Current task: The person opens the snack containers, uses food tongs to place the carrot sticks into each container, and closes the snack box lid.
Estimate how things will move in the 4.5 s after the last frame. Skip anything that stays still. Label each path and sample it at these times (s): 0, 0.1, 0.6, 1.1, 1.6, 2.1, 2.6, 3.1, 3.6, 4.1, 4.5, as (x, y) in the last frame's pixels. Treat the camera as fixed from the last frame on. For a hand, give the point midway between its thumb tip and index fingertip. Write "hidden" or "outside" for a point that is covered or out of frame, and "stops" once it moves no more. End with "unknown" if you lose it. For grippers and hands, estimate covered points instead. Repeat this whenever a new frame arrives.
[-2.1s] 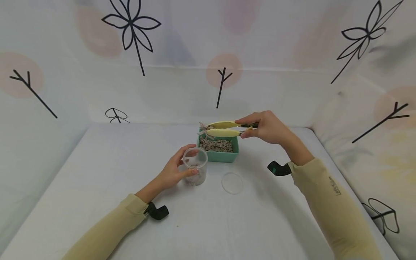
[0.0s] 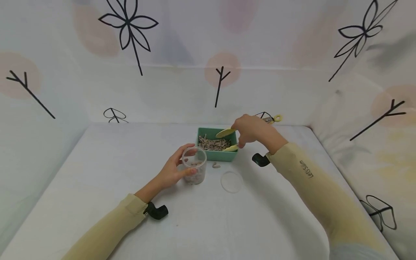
yellow-tipped metal tongs: (237, 135) (235, 137) (232, 138) (237, 133) (238, 134) (238, 128) (232, 132) (224, 141) (221, 140) (215, 139) (219, 139)
bunch of grey-brown sticks: hidden hidden hidden (208, 139) (208, 140) (210, 133) (199, 142) (190, 155) (190, 155) (188, 156) hidden
right hand: (242, 139) (240, 140) (237, 140) (243, 134) (244, 136) (245, 129) (235, 134) (227, 145) (226, 145) (220, 144) (224, 142)

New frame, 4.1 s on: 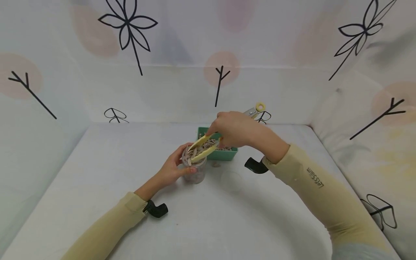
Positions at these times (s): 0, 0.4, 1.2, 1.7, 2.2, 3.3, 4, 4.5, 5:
yellow-tipped metal tongs: (215, 139) (219, 138) (239, 133) (230, 138) (232, 136) (240, 132) (239, 125) (228, 141) (223, 142)
bunch of grey-brown sticks: hidden hidden hidden hidden (204, 139) (210, 132) (204, 126) (189, 148) (187, 154)
right hand: (220, 143) (224, 141) (243, 134) (233, 140) (234, 140) (247, 134) (247, 127) (234, 144) (229, 146)

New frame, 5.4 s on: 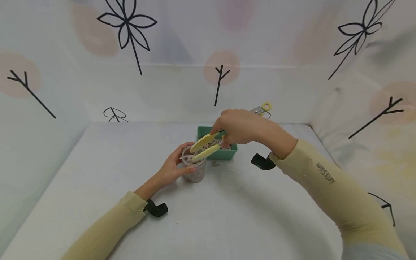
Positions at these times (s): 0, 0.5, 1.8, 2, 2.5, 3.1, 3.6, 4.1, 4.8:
yellow-tipped metal tongs: (219, 139) (237, 129) (228, 139) (228, 138) (234, 134) (237, 134) (236, 130) (223, 145) (234, 132)
bunch of grey-brown sticks: hidden hidden (203, 143) (203, 144) (207, 137) (211, 136) (204, 133) (189, 155) hidden
right hand: (224, 143) (241, 130) (230, 141) (231, 140) (239, 135) (244, 135) (240, 131) (226, 146) (237, 132)

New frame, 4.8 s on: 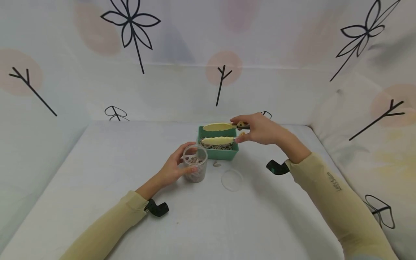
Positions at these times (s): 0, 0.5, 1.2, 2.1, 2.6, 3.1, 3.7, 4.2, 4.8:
yellow-tipped metal tongs: (236, 132) (233, 139) (230, 139) (227, 141) (235, 133) (237, 133) (234, 130) (224, 144) (232, 135)
bunch of grey-brown sticks: hidden hidden hidden hidden (210, 136) (213, 136) (202, 136) (193, 154) hidden
right hand: (239, 132) (233, 139) (233, 139) (230, 144) (239, 133) (241, 134) (237, 130) (226, 145) (234, 135)

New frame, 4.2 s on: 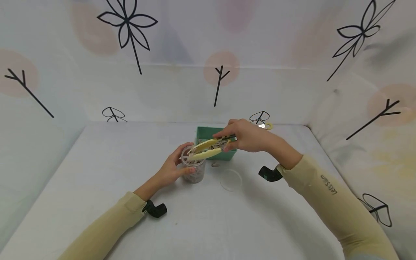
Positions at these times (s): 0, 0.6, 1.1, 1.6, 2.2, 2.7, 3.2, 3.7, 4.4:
yellow-tipped metal tongs: (222, 144) (230, 135) (240, 133) (233, 137) (235, 132) (235, 133) (236, 125) (225, 133) (222, 145)
bunch of grey-brown sticks: hidden hidden hidden hidden (211, 137) (211, 136) (208, 127) (189, 138) hidden
right hand: (224, 146) (232, 135) (243, 134) (237, 139) (239, 134) (241, 134) (241, 127) (227, 135) (227, 147)

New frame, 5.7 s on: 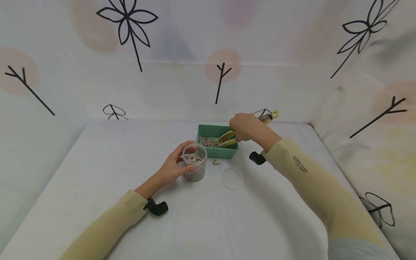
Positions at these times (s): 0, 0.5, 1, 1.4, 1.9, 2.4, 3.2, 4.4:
yellow-tipped metal tongs: (236, 135) (237, 129) (238, 133) (241, 127) (231, 131) (224, 141) (235, 137) (235, 129)
bunch of grey-brown sticks: (218, 143) (209, 134) (212, 135) (212, 128) (196, 140) hidden hidden hidden
right hand: (243, 138) (241, 130) (243, 132) (246, 127) (234, 135) (228, 143) (234, 136) (238, 131)

